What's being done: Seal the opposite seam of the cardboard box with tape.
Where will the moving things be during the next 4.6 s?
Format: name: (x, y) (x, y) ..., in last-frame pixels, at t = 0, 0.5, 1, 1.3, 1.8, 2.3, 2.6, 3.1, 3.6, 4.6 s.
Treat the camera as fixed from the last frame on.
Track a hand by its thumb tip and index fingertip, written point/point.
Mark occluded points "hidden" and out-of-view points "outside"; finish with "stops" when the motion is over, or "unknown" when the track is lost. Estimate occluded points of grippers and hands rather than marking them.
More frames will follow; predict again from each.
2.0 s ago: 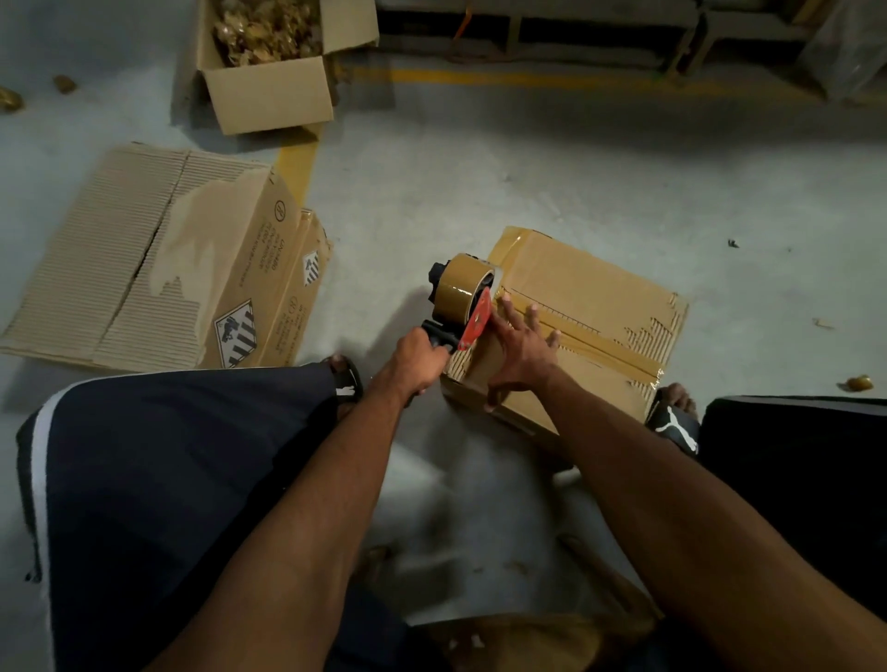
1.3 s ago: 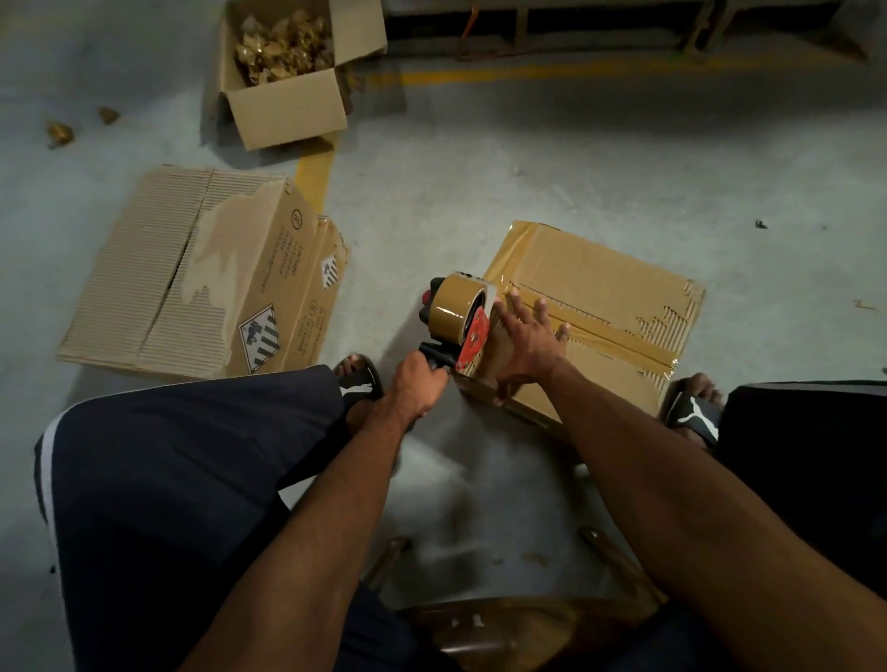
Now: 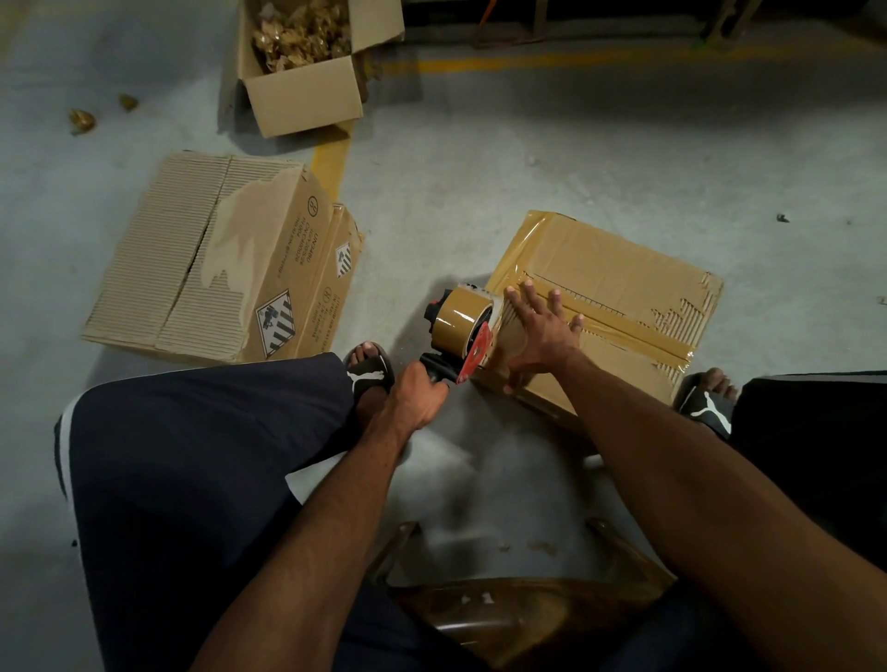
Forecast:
small taped cardboard box: (603, 316) (600, 317) (595, 318) (591, 326) stops
red and black tape dispenser with brown tape: (460, 334) (446, 356) (441, 376) (435, 380) (446, 385) (447, 389) (443, 392) (443, 394) (448, 393) (429, 402)
left hand: (438, 386)/(435, 390) (425, 410)/(416, 419) (424, 435)/(415, 439) unknown
right hand: (501, 381)/(513, 289) (504, 384)/(514, 289) (502, 384)/(513, 289) (433, 355)/(460, 333) (432, 418)/(475, 371) (434, 421)/(471, 375) (430, 426)/(472, 364) (431, 435)/(477, 373) (437, 430)/(486, 367) (423, 429)/(466, 373)

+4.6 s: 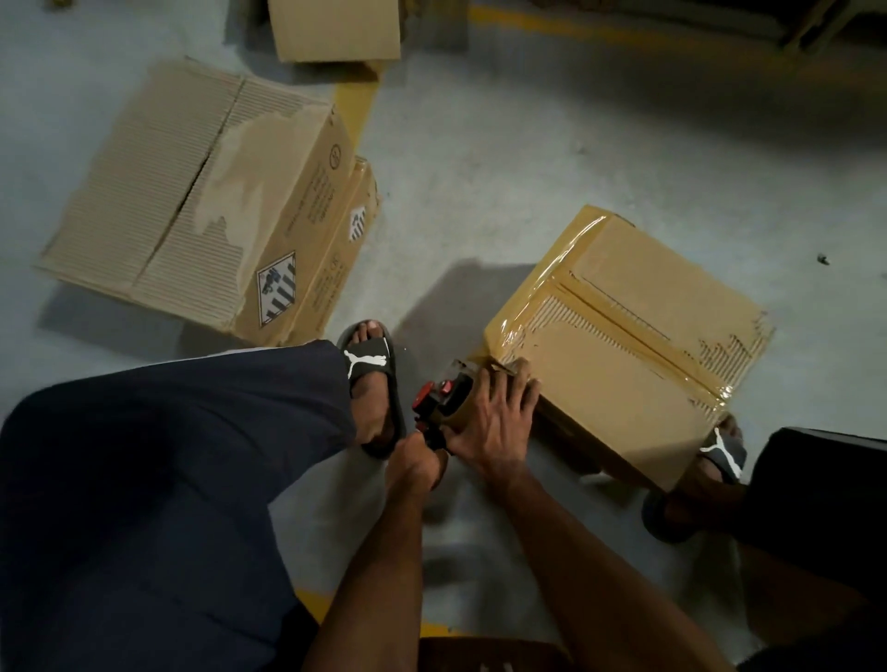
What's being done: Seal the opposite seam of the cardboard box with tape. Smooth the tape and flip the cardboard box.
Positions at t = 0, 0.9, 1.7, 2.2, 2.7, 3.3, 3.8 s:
small taped cardboard box: (628, 346) (625, 343) (611, 341) (605, 337) (606, 336) (589, 360) (592, 369)
red and black tape dispenser with brown tape: (442, 405) (438, 377) (425, 383) stops
left hand: (439, 451)/(425, 446) (479, 409)/(474, 408) (568, 435)/(543, 387) (573, 442)/(545, 358) (556, 440)/(562, 375) (535, 402)/(505, 355) (504, 254)/(500, 257)
right hand: (432, 434)/(486, 378) (557, 433)/(550, 389) (562, 451)/(613, 429) (569, 443)/(602, 427) (599, 443)/(601, 434) (573, 434)/(576, 409) (535, 314)/(545, 287)

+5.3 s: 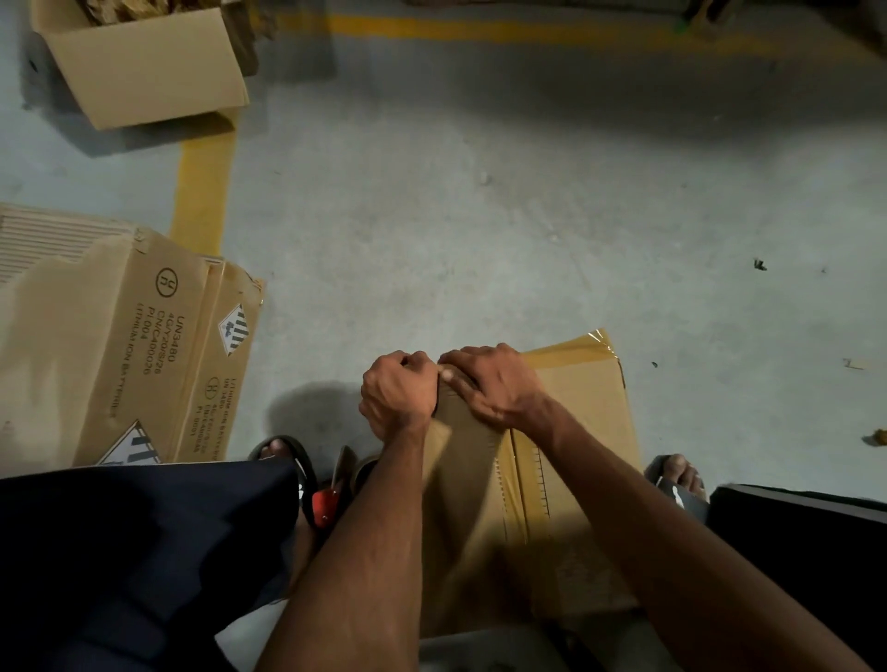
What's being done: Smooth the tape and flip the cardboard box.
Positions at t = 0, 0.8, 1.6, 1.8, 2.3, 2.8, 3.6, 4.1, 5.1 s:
small taped cardboard box: (527, 485) (517, 494) (512, 500) (515, 501) (520, 504) (522, 501) (523, 490) stops
left hand: (411, 356)/(418, 370) (461, 372)/(460, 353) (466, 382)/(463, 359) (463, 381)/(468, 356) (466, 381)/(461, 356) (466, 381)/(440, 356) (417, 362)/(428, 376) (432, 347)/(432, 373) (468, 375)/(453, 357)
right hand: (449, 366)/(448, 362) (479, 367)/(477, 353) (498, 372)/(517, 360) (501, 371)/(511, 348) (531, 371)/(549, 354) (554, 346)/(568, 355) (588, 316)/(575, 346) (577, 333)/(568, 351) (539, 361)/(546, 347)

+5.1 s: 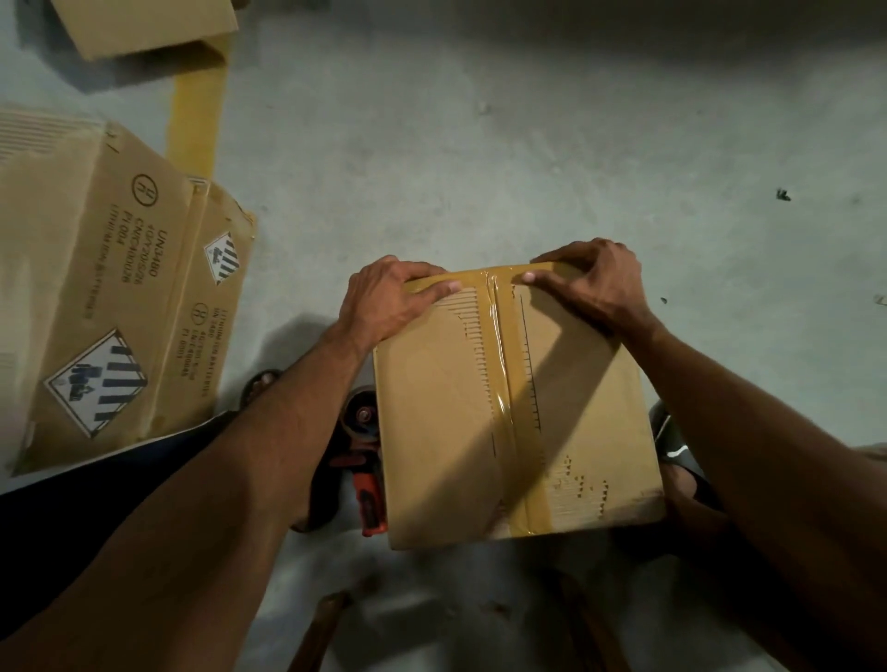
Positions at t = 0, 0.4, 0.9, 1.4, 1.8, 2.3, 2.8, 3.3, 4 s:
small taped cardboard box: (513, 405) (509, 408) (513, 439) (542, 570) (542, 530) (543, 481) (548, 490) (541, 485) (516, 455)
left hand: (453, 280)/(440, 271) (447, 286)/(412, 256) (432, 515)/(386, 442) (451, 518)/(381, 398) (468, 453)/(437, 365) (561, 420)/(447, 340) (553, 454)/(444, 359) (544, 452)/(444, 357) (554, 384)/(430, 243)
right hand: (528, 263)/(539, 258) (538, 279)/(563, 257) (582, 511)/(635, 442) (679, 532)/(710, 468) (656, 510)/(701, 433) (575, 429)/(664, 375) (580, 455)/(667, 392) (574, 457)/(663, 394) (613, 473)/(675, 431)

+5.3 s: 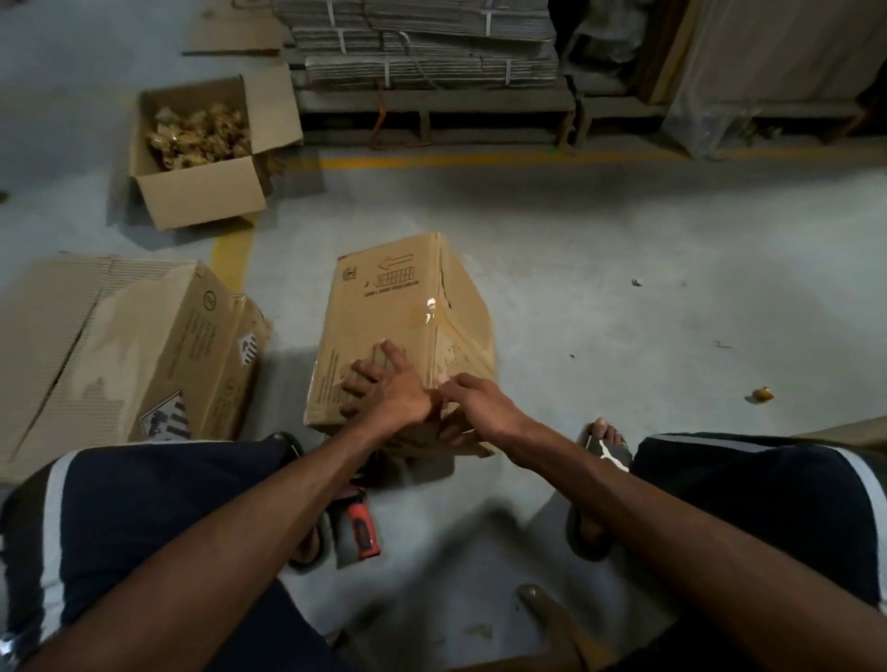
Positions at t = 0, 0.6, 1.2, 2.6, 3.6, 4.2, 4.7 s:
small taped cardboard box: (402, 339) (432, 393) (458, 420) (474, 392) (481, 422) (474, 412) (473, 415)
red and black tape dispenser with brown tape: (356, 515) (356, 515) (356, 515) (356, 515) (356, 515) (343, 464) (332, 455)
left hand: (442, 394)/(383, 336) (371, 401)/(363, 342) (380, 383)/(371, 341) (432, 448)/(418, 386) (404, 465)/(394, 447) (353, 495)/(329, 492) (361, 467)/(357, 481)
right hand: (445, 384)/(439, 397) (442, 361)/(468, 284) (488, 376)/(513, 313) (528, 461)/(533, 387) (473, 476)/(471, 419) (397, 497)/(391, 429) (396, 500)/(391, 429)

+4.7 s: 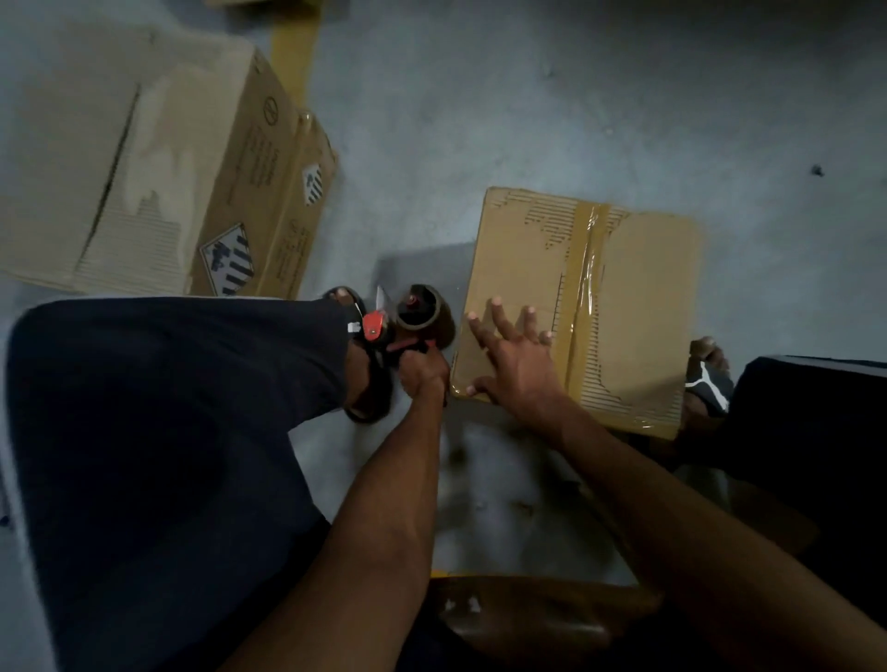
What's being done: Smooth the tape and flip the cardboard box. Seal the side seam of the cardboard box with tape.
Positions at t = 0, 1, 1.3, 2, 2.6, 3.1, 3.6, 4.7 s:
small taped cardboard box: (578, 310) (599, 326) stops
red and black tape dispenser with brown tape: (406, 324) outside outside outside outside outside outside outside
left hand: (431, 340)/(423, 353) (687, 58)/(673, 66) (746, 11)/(726, 19) (717, 45)/(694, 49) (710, 42)/(693, 42) (724, 40)/(702, 47) (722, 53)/(698, 54) (699, 83)/(691, 85)
right hand: (470, 386)/(476, 308) (685, 93)/(713, 29) (732, 61)/outside (789, 11)/outside (782, 22)/outside outside outside (772, 56)/(701, 97)

